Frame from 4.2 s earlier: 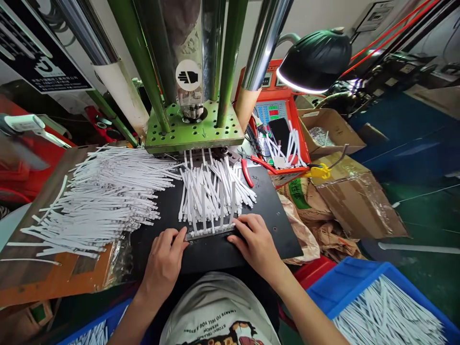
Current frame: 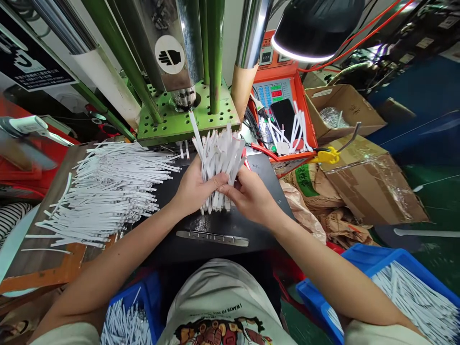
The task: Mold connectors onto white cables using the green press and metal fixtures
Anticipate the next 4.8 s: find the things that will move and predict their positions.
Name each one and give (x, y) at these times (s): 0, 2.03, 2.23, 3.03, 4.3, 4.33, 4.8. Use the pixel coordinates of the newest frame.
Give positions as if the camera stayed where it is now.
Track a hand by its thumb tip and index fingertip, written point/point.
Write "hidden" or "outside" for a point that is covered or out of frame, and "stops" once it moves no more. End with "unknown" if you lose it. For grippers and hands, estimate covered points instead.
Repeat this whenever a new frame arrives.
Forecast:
slotted metal fixture bar: (213, 238) (213, 238) (213, 238) (213, 238) (194, 224) (190, 225) (195, 224)
bundle of molded white cables: (218, 168) (138, 340) (138, 336) outside hidden hidden hidden
left hand: (231, 177)/(218, 158) (132, 305)/(128, 305) (141, 286)/(137, 286) (96, 283)/(95, 279) (173, 227)/(178, 223) (167, 226)/(173, 220) (151, 214)/(156, 215)

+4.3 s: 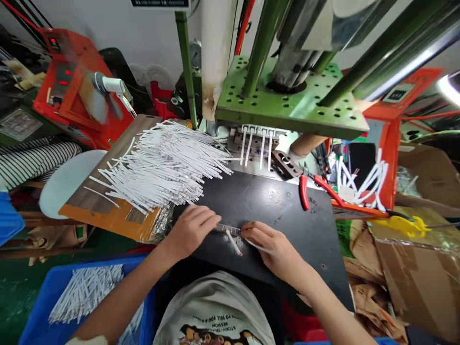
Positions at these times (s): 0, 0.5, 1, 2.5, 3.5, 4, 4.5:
slotted metal fixture bar: (230, 230) (236, 231) (236, 231) (236, 231) (260, 145) hidden hidden
flat white cable: (234, 242) (233, 249) (233, 249) (233, 249) (246, 169) (247, 153) (250, 149)
flat white cable: (260, 247) (271, 255) (271, 255) (271, 255) (269, 173) (263, 154) (265, 150)
flat white cable: hidden hidden (178, 245) (214, 239) (232, 165) (236, 150) (241, 148)
flat white cable: hidden hidden (262, 194) (261, 249) (275, 174) (269, 156) (272, 153)
left hand: (213, 221)/(219, 219) (203, 203)/(205, 207) (210, 209)/(217, 204) (242, 136)/(249, 130) (235, 148)/(241, 144) (240, 136)/(240, 131) (235, 144)/(251, 132)
right hand: (254, 236)/(240, 238) (236, 166)/(234, 168) (276, 218)/(267, 215) (295, 145)/(290, 140) (282, 159)/(274, 151) unknown

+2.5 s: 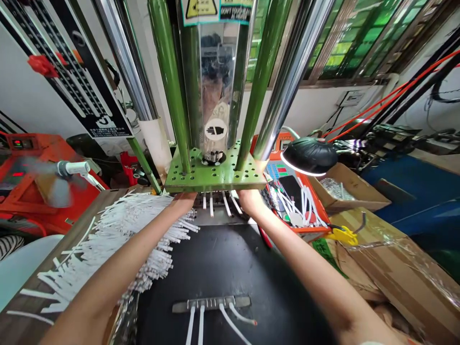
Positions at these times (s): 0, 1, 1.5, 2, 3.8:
slotted metal fixture bar: (212, 304) (214, 198) hidden hidden hidden
slotted metal fixture bar: (210, 187) (210, 187) (210, 187) (210, 187) (217, 312)
flat white cable: (201, 326) (207, 224) (208, 204) (207, 202) hidden
flat white cable: (234, 327) (226, 224) (221, 203) (220, 201) hidden
flat white cable: (190, 326) (197, 221) (200, 203) (200, 203) hidden
flat white cable: (241, 317) (234, 220) (227, 203) (226, 203) hidden
pair of molded white cables: hidden (208, 339) (208, 339) (208, 339) (195, 342)
pair of molded white cables: hidden (245, 340) (245, 340) (245, 340) outside
left hand: (198, 193)/(204, 187) (195, 205)/(200, 199) (199, 192)/(199, 186) (194, 202)/(205, 189) (192, 312)/(198, 305)
right hand: (238, 193)/(235, 189) (234, 206)/(226, 201) unknown

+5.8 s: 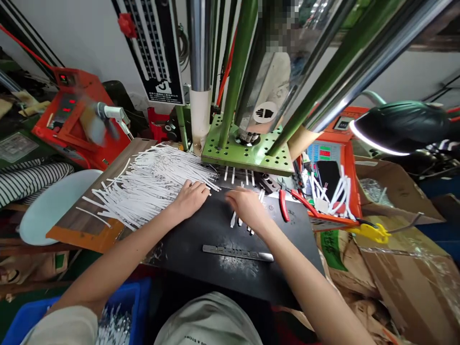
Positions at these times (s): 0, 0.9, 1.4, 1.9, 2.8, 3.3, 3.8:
flat white cable: hidden (232, 230) (246, 277) (244, 268) (241, 275) (237, 269) (237, 269)
flat white cable: hidden (281, 243) (272, 298) (266, 274) (261, 279) stops
flat white cable: hidden hidden hidden hidden (277, 289) (269, 271) (269, 271)
left hand: (203, 193)/(205, 199) (233, 249)/(232, 253) (232, 259)/(234, 260) (202, 199)/(200, 204) (222, 255)/(226, 256) (223, 169)/(228, 164) (225, 166)/(230, 156)
right hand: (230, 198)/(230, 202) (248, 250)/(248, 254) (245, 259)/(252, 271) (207, 193)/(206, 196) (260, 265)/(251, 264) unknown

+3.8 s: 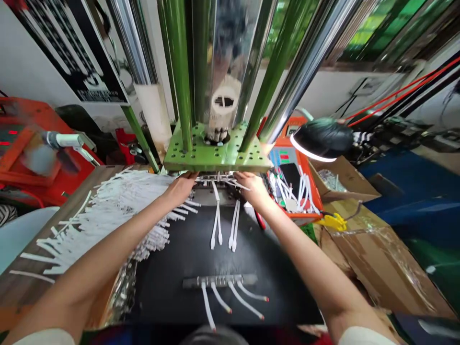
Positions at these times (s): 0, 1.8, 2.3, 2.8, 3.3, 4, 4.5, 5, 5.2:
slotted metal fixture bar: (214, 178) (227, 278) (227, 278) (227, 278) (227, 278) (221, 293) (220, 291) (225, 297) (215, 299)
white plastic runner: (214, 178) (228, 275) (228, 275) (228, 275) (228, 275) (222, 288) (332, 284) hidden hidden
flat white cable: (221, 300) (206, 189) stops
flat white cable: (246, 304) (218, 188) stops
flat white cable: (208, 307) (199, 189) stops
flat white cable: (252, 295) (224, 189) stops
left hand: (196, 186)/(200, 174) (200, 180)/(199, 175) (191, 216)/(201, 200) (145, 303)/(174, 280) (149, 304)/(173, 282) (187, 284)/(194, 293) (194, 296)/(198, 285) (211, 291)/(216, 291) (214, 243)/(206, 257)

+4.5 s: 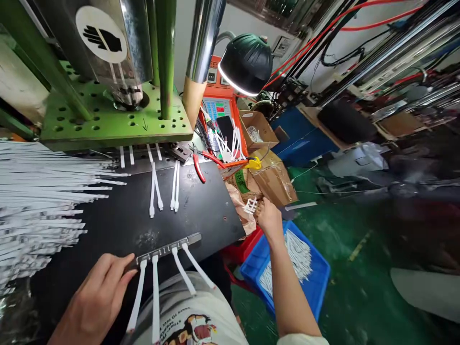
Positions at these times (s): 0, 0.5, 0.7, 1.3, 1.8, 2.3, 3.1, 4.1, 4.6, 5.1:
slotted metal fixture bar: (165, 250) (167, 255) (156, 262) (156, 262) (156, 262) (155, 260) (146, 270) (158, 255) (163, 256) (163, 256)
flat white cable: hidden hidden hidden hidden outside (153, 302) (154, 301) (157, 298) (151, 280) (151, 280)
flat white cable: hidden hidden hidden hidden (177, 210) (178, 291) (174, 278) (173, 276) (171, 271) (171, 271)
flat white cable: hidden hidden hidden hidden hidden hidden hidden (143, 302) (137, 288) (137, 288)
left hand: (132, 271)/(137, 258) (145, 260)/(154, 256) (150, 210)/(142, 228) (89, 194)/(92, 200) (71, 268)/(80, 256) (151, 270)/(157, 267) (59, 215)/(77, 213) (138, 277)/(145, 273) (105, 126)/(112, 119) (112, 155)/(118, 146)
right hand: (262, 202)/(257, 197) (181, 244)/(172, 249) (185, 199)/(196, 210) unknown

